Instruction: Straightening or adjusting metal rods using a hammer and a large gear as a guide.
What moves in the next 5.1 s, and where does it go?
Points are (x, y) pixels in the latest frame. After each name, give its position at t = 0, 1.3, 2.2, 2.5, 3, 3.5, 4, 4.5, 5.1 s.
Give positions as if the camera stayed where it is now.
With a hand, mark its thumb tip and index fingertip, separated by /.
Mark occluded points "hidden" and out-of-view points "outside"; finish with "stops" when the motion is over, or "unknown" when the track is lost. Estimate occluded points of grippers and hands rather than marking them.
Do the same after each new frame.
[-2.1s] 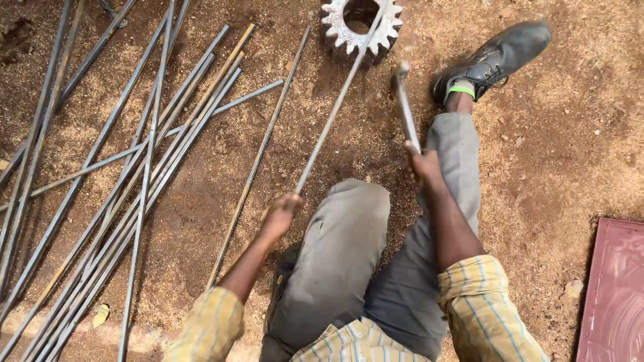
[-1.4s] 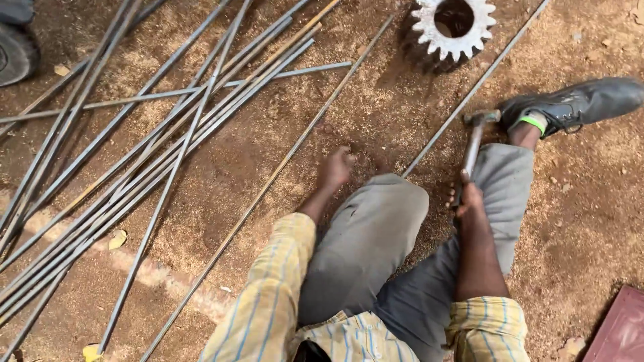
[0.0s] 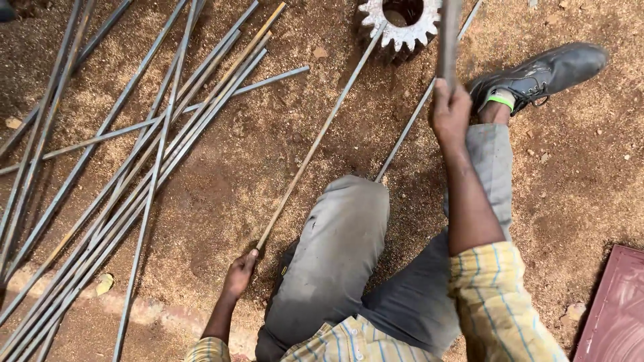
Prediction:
metal-handled hammer: (449, 42) (487, 21) (439, 164) (429, 171) (426, 174) (423, 188) (419, 205) (422, 179) (592, 46)
rusty steel rod: (320, 137) (335, 119) (311, 150) (356, 90) (401, 112) outside outside (369, 116) (391, 53)
left hand: (254, 249)/(253, 256) (267, 238)/(264, 261) (223, 289)/(227, 309) (305, 176)/(307, 170) (374, 145)/(377, 159) outside outside (351, 150)/(357, 158) (366, 102)/(364, 109)
right hand: (439, 80)/(435, 90) (486, 56)/(490, 45) (423, 189)/(425, 189) (412, 198)/(414, 198) (408, 202)/(407, 199) (408, 205)/(408, 201) (433, 186)/(413, 193) (425, 185)/(415, 186) (569, 69)/(624, 33)

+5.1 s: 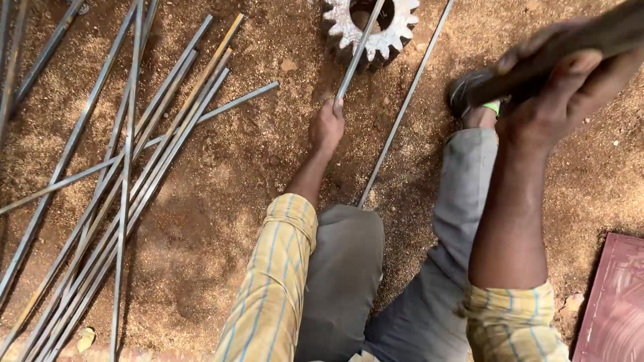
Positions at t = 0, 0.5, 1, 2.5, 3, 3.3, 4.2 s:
metal-handled hammer: (574, 48) (481, 2) (420, 52) (427, 76) (480, 42) (434, 32) (379, 141)
rusty steel rod: (357, 55) (361, 57) (361, 70) (350, 94) (330, 105) (338, 106) (351, 53)
left hand: (338, 106)/(337, 113) (336, 127)/(335, 134) (321, 158)/(323, 166) (346, 119)/(349, 129) (291, 203)/(291, 206) (284, 221)/(286, 224) (316, 148)/(313, 135)
right hand: (549, 78)/(607, 31) (478, 5)/outside (421, 93)/(423, 88) (424, 118)/(414, 125) (460, 78)/(449, 59) (433, 57)/(423, 62) (379, 169)/(381, 164)

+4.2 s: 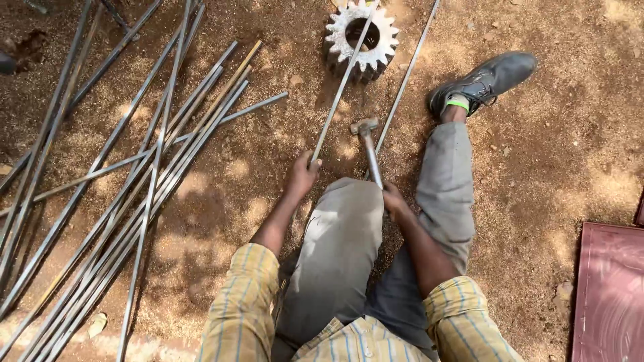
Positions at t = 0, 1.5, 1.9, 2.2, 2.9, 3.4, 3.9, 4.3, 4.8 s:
metal-handled hammer: (371, 159) (385, 157) (386, 150) (393, 155) (394, 126) (430, 136) (538, 40) (455, 18) (407, 75)
rusty steel rod: (344, 82) (639, 92) outside outside outside (372, 90) (380, 63) (369, 51) (365, 63)
left hand: (315, 163)/(313, 152) (629, 132)/outside outside outside outside (334, 175)/(338, 183) (352, 117)/(345, 117) (340, 123)/(336, 126) (326, 143)/(321, 148)
right hand: (372, 183)/(374, 180) (393, 167)/(401, 168) (400, 167)/(395, 155) (411, 176)/(407, 163) (422, 167)/(411, 163) (442, 173)/(428, 181) (493, 71)/(492, 51) (454, 64)/(439, 67) (416, 116)/(411, 120)

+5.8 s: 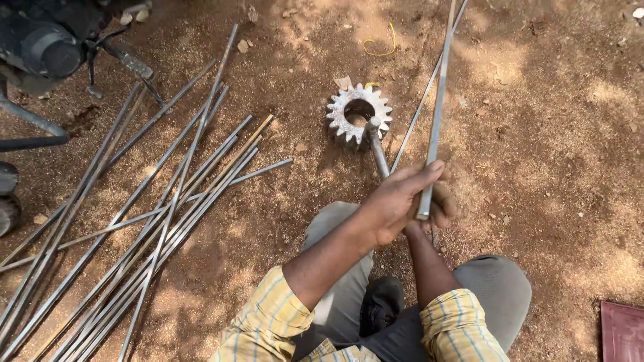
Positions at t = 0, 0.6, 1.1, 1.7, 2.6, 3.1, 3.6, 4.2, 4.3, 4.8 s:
metal-handled hammer: (379, 156) (376, 212) (371, 219) (392, 211) (386, 203) (385, 203) (385, 200) (385, 202) (382, 200) (382, 190)
rusty steel rod: (439, 106) (419, 104) (414, 102) (411, 122) (404, 135) (403, 136) (401, 140) (401, 143) (407, 149) (452, 144)
left hand: (434, 162)/(447, 176) (381, 185)/(395, 199) (364, 190)/(381, 205) (368, 227)/(373, 229) (366, 229)/(376, 228) (364, 228)/(376, 231) (364, 227)/(376, 227) (371, 220)/(381, 229) (384, 219)/(392, 228) (441, 193)/(460, 196)
right hand: (388, 192)/(385, 195) (374, 218)/(370, 230) (364, 257)/(359, 247) (400, 227)/(400, 209) (395, 222)/(395, 210) (393, 221)/(394, 212) (393, 220)/(393, 211) (392, 220)/(391, 212) (392, 216)/(392, 212) (391, 213)/(392, 213)

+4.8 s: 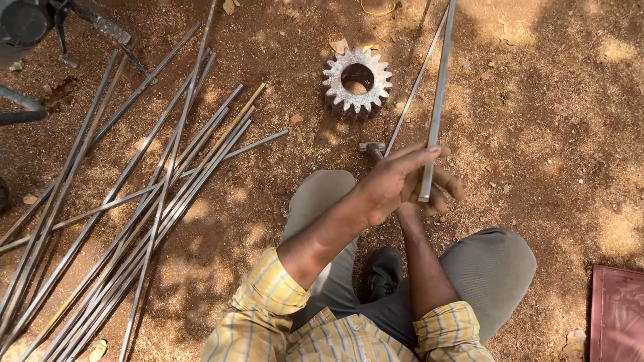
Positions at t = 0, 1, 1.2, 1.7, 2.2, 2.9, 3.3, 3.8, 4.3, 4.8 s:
metal-handled hammer: (376, 156) (375, 155) (371, 158) (372, 168) (375, 156) (374, 157) (392, 185) (468, 92) (399, 146) (392, 153)
rusty steel rod: (440, 96) (434, 76) (441, 70) (447, 79) (532, 43) (434, 99) (362, 121) (373, 111) (367, 110) (342, 164)
left hand: (429, 147)/(449, 151) (410, 154)/(428, 165) (408, 162)/(429, 164) (423, 181)/(451, 151) (526, 71)/(550, 102) (418, 113)/(445, 129) (331, 193)/(328, 192) (358, 152)/(353, 154) (349, 162)/(345, 166) (300, 262)/(302, 270)
right hand: (386, 178)/(386, 178) (382, 182)/(384, 184) (383, 182)/(385, 184) (382, 188)/(382, 191) (391, 201)/(386, 205) (398, 191)/(388, 192) (396, 212)/(388, 216) (429, 142)/(428, 132) (408, 182)/(409, 181) (399, 188)/(402, 183)

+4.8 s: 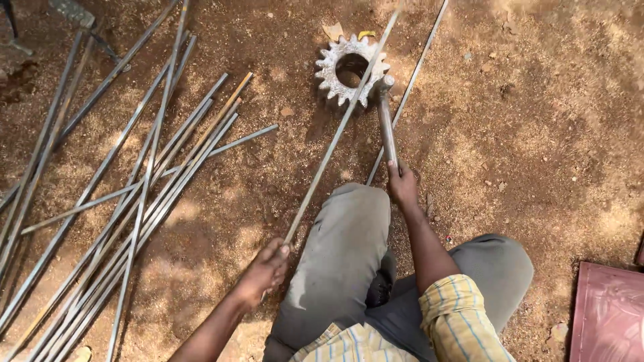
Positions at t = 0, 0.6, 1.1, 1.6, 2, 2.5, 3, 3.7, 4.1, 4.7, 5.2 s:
metal-handled hammer: (387, 126) (383, 148) (386, 150) (385, 156) (384, 151) (386, 162) (456, 87) (391, 111) (360, 85) (387, 126) (387, 128)
rusty steel rod: (335, 141) (588, 179) (620, 158) (378, 151) (343, 129) (378, 81) (364, 95) (270, 164) (341, 193) (276, 184) (332, 145)
left hand: (289, 245)/(290, 252) (588, 222)/(597, 261) (597, 199)/outside (352, 192)/(364, 210) (277, 256)/(279, 254) (342, 151)/(343, 156) (319, 170)/(321, 180) (269, 167)/(265, 169) (351, 117)/(337, 98) (264, 192)/(263, 184) (249, 287)/(248, 285)
right hand: (393, 165)/(395, 159) (392, 174)/(398, 170) (393, 177)/(394, 180) (385, 184)/(385, 181) (386, 177)/(386, 181) (398, 186)/(386, 195) (435, 142)/(420, 153) (399, 148)/(397, 158) (367, 129)/(361, 124) (396, 159)/(395, 169) (396, 163)/(393, 174)

